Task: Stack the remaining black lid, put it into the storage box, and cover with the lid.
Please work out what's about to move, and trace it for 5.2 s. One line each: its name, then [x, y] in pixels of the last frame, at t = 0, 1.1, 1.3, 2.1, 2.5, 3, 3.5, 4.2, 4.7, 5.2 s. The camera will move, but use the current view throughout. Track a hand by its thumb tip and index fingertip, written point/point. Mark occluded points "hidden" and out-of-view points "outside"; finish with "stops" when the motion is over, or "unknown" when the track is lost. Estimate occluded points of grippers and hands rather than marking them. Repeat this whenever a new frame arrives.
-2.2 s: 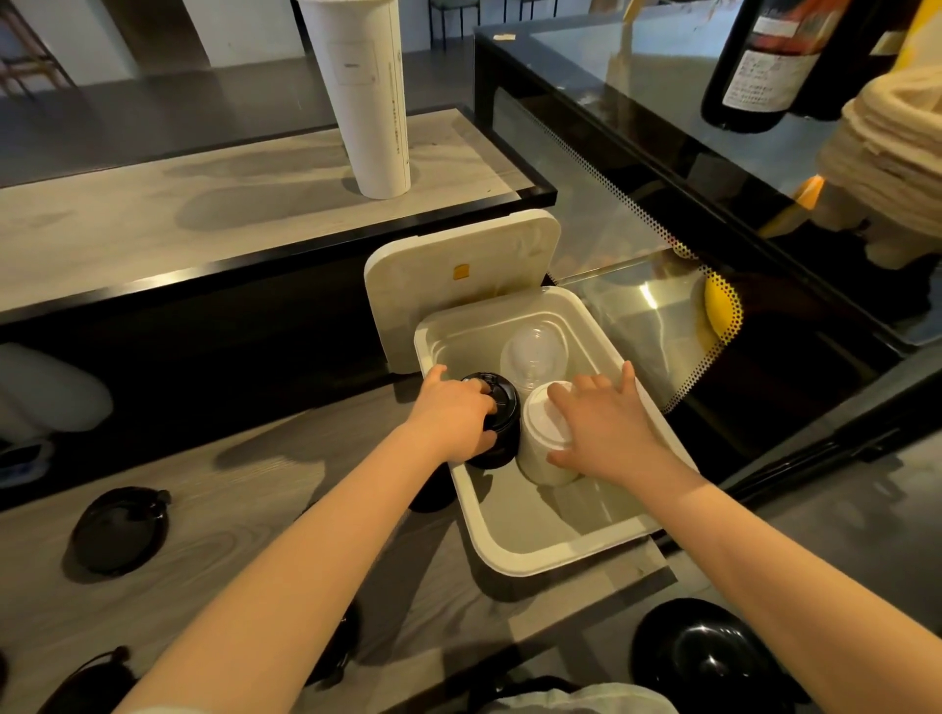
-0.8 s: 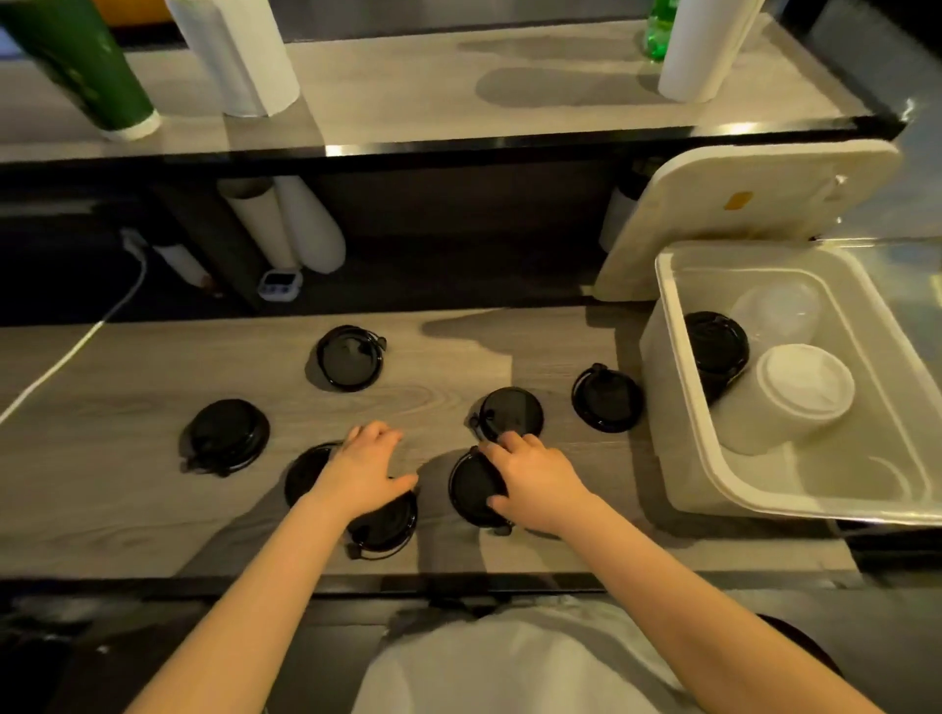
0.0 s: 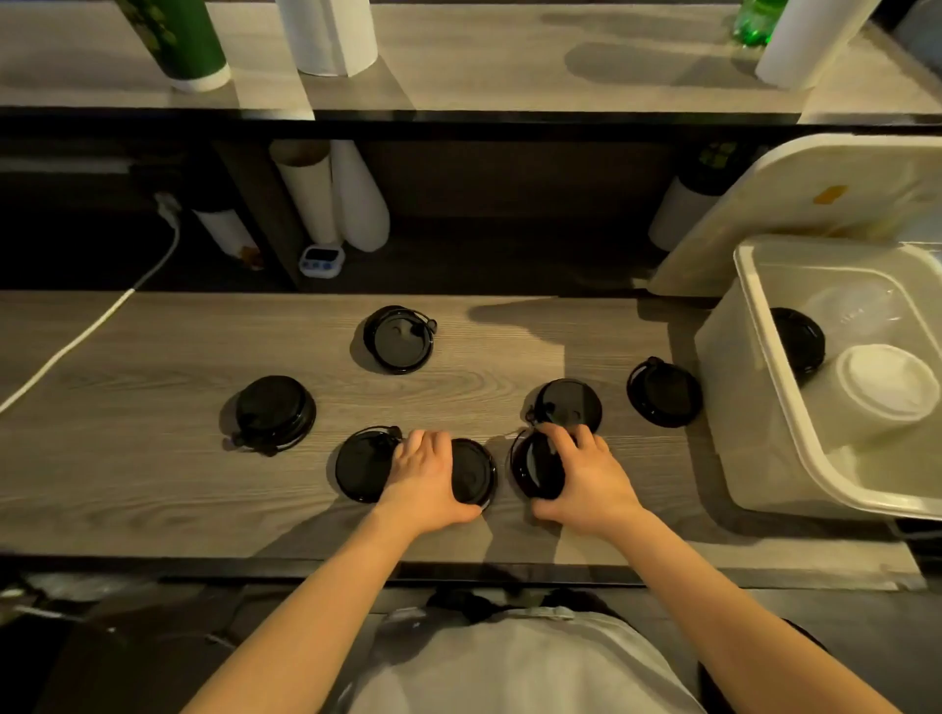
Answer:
black cup lid: [461, 473] [458, 467] [446, 465] [284, 472] [324, 452] hidden hidden hidden hidden hidden
black cup lid: [540, 462] [474, 456] [463, 457] [295, 462] [335, 443] hidden hidden hidden hidden hidden
black cup lid: [367, 464] [367, 464] [367, 464] [364, 466] [389, 408] [369, 435] [432, 410] [473, 405] hidden hidden
black cup lid: [567, 406] [567, 406] [567, 406] [567, 406] [567, 406] [567, 406] [553, 406] [552, 394] [493, 411] [521, 402]
left hand: [482, 502]/[450, 433] [454, 446]/[472, 437] [445, 458]/[445, 436] [271, 466]/[260, 452] [307, 443]/[297, 428] [340, 427]/[367, 415] [418, 412]/[425, 401] [464, 403]/[464, 397] [464, 384]/[491, 389] [515, 394]/[517, 390]
right hand: [529, 502]/[536, 424] [459, 502]/[466, 412] [448, 507]/[456, 405] [367, 501]/[346, 429] [371, 446]/[388, 368] [362, 482]/[356, 388] [524, 411]/[535, 363] [532, 398]/[558, 350] [483, 438]/[490, 361] [566, 405]/[572, 354]

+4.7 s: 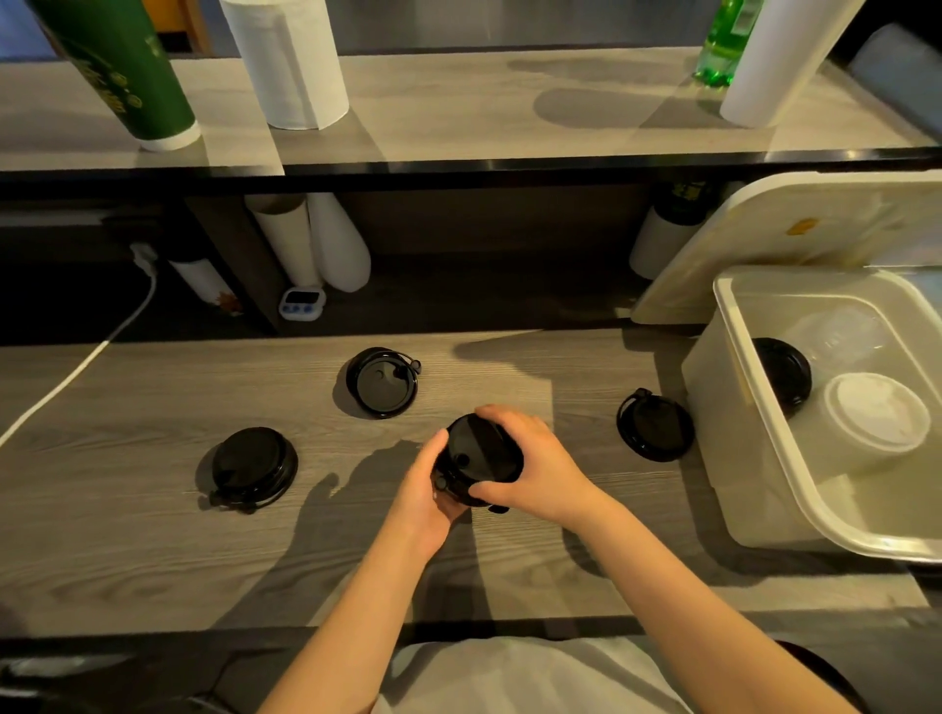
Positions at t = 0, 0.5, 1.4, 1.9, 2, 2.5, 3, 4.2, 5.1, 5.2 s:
black cup lid: [481, 455] [512, 443] [534, 422] hidden hidden hidden hidden hidden hidden hidden
black cup lid: [655, 425] [655, 425] [624, 417] [600, 399] [612, 401] [657, 403] [664, 412] [915, 456] [854, 481] [857, 482]
left hand: [449, 431]/[477, 435] [502, 439]/[504, 433] [535, 415]/[525, 411] [549, 398]/[560, 399] [563, 396]/[580, 396] [594, 394]/[616, 392] [590, 381]/[649, 386] [906, 445]/[846, 433] [859, 399]/[884, 399] [855, 404]/[881, 412]
right hand: [470, 490]/[474, 407] [554, 450]/[559, 395] [608, 439]/[635, 384] [586, 437]/[593, 349] [599, 439]/[605, 347] [651, 441]/[656, 341] [652, 459]/[658, 341] outside/[888, 431] [874, 492]/[829, 437] [876, 493]/[831, 443]

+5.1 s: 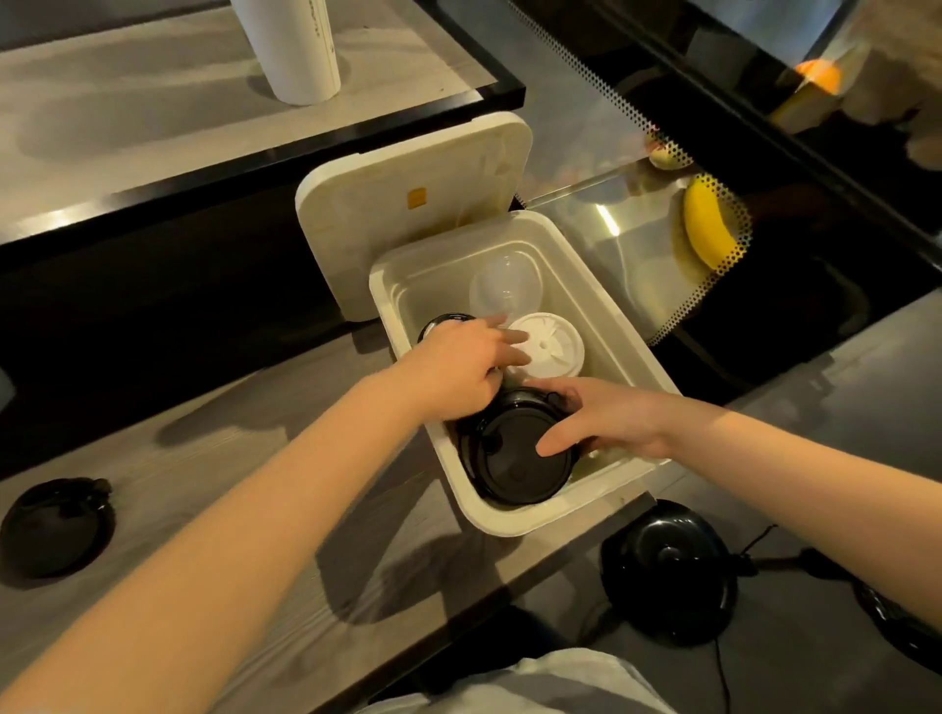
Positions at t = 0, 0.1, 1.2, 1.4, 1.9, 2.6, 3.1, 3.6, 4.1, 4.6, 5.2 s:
black cup lid: [56, 527] [56, 527] [56, 527] [56, 527] [56, 527] [56, 527] [56, 527] [56, 527] [61, 528] [42, 572] [19, 550]
left hand: [501, 368]/[533, 352] [510, 367]/[542, 360] [494, 378]/[539, 363] [493, 377]/[540, 362] [489, 377]/[538, 363] [416, 345]/[434, 310] [127, 494]/[123, 442] outside outside outside outside
right hand: [535, 455]/[505, 405] [537, 455]/[508, 409] [523, 450]/[533, 435] [536, 468]/[502, 434] [533, 464]/[482, 464] [511, 379]/[485, 357] [241, 425]/[219, 396] [82, 561]/[65, 504] [36, 582]/[30, 499] outside outside

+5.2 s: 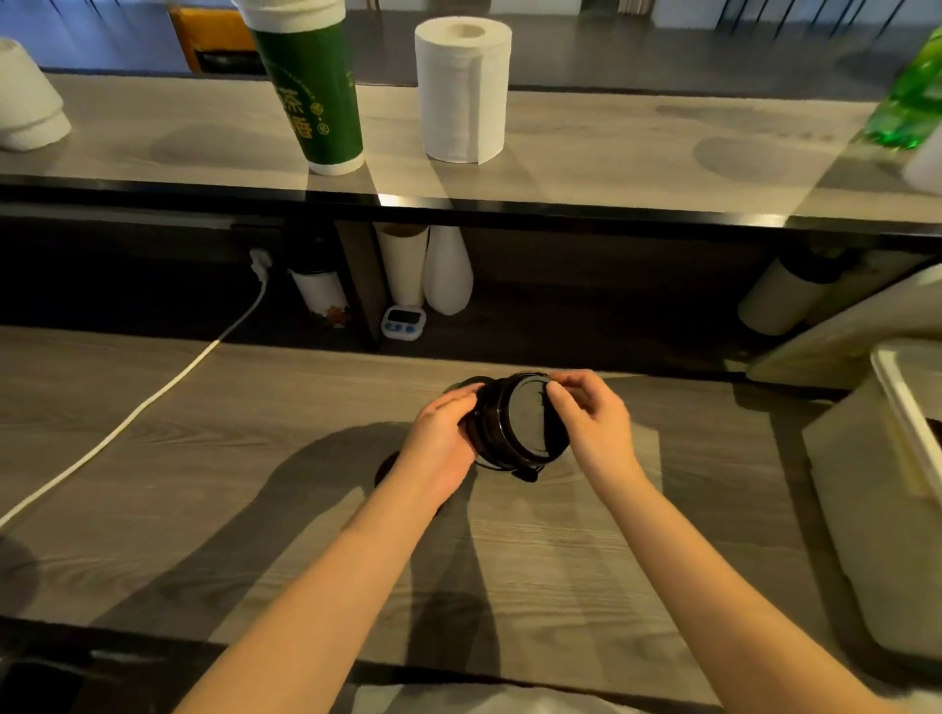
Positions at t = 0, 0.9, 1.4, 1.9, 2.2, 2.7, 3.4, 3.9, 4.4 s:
black cup lid: [527, 420] [446, 406] [386, 404] [414, 414] hidden hidden hidden hidden hidden
black cup lid: [480, 394] [480, 394] [468, 397] [445, 364] [431, 388] [386, 407] [269, 475] [312, 471] hidden
black cup lid: [389, 471] [389, 471] [389, 471] [389, 471] [389, 471] [389, 471] [398, 483] [425, 453] [400, 440]
left hand: [474, 402]/[488, 390] [434, 402]/[440, 397] [375, 398]/[379, 391] [412, 403]/[424, 395] [406, 377]/[445, 385] [387, 407]/[409, 398] [272, 475]/[270, 471] [316, 468]/[312, 462] [356, 425]/[398, 424]
right hand: [550, 383]/[548, 380] [524, 394]/[525, 380] [461, 438]/[475, 379] [435, 418]/[452, 359] [421, 448]/[428, 368] [419, 401]/[399, 373] [390, 523]/[393, 450] [418, 487]/[428, 417] [396, 487]/[395, 397]

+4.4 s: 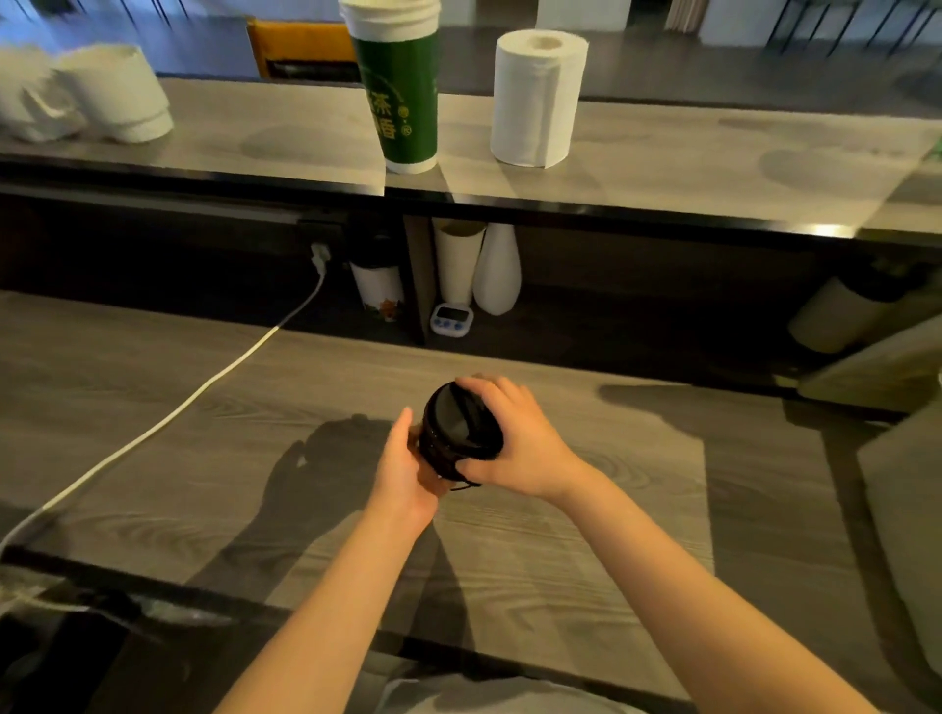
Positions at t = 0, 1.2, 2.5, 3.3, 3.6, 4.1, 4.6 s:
black cup lid: [461, 424] [941, 484] outside outside outside stops
white storage box lid: [880, 375] [880, 375] [880, 375] [880, 375] [880, 375] [880, 375] outside
left hand: [416, 409]/[454, 411] [907, 469]/[904, 454] outside outside outside outside outside
right hand: [456, 467]/[455, 384] outside outside outside outside outside outside

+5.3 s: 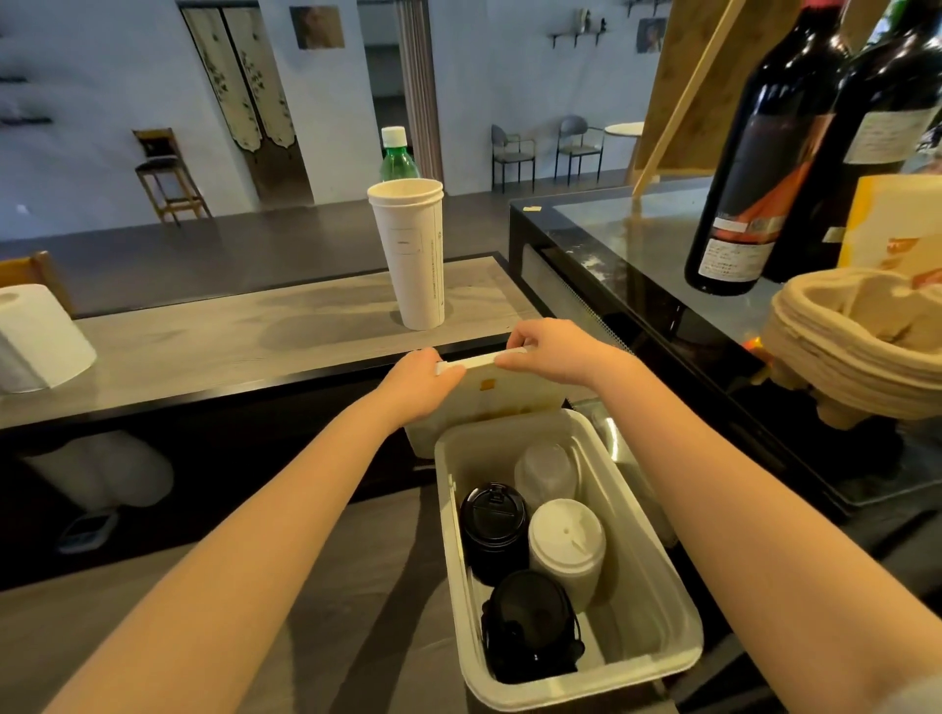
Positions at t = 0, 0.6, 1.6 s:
white storage box lid: [486, 387] [511, 453] [546, 524]
left hand: [461, 363]/[445, 366] [494, 491]/[486, 463] [546, 687]/[534, 630]
right hand: [495, 358]/[507, 355] [551, 494]/[558, 450] [618, 686]/[611, 637]

